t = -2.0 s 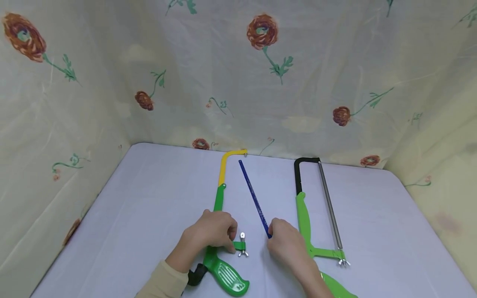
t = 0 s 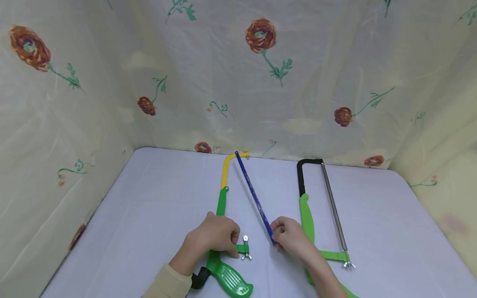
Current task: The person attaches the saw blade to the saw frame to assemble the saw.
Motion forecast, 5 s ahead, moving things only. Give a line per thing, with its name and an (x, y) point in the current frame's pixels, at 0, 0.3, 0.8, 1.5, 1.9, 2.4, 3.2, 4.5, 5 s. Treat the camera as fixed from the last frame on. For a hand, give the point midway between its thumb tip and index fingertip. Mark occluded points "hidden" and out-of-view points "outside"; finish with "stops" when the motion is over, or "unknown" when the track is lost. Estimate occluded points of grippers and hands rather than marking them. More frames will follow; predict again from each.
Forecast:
right hand: (278, 227) (276, 224) (274, 223) (273, 222) (273, 221) (273, 221) (269, 221) (255, 223) (254, 224)

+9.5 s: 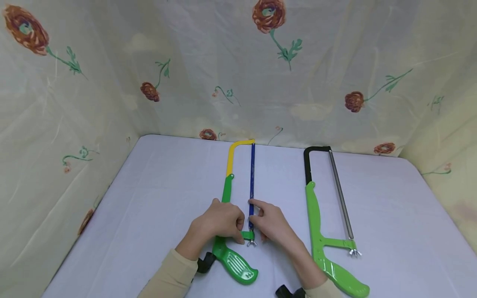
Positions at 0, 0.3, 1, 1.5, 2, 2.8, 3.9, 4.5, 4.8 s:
right hand: (258, 205) (258, 206) (263, 217) (267, 237) (267, 238) (266, 239) (261, 240) (265, 239) (269, 238)

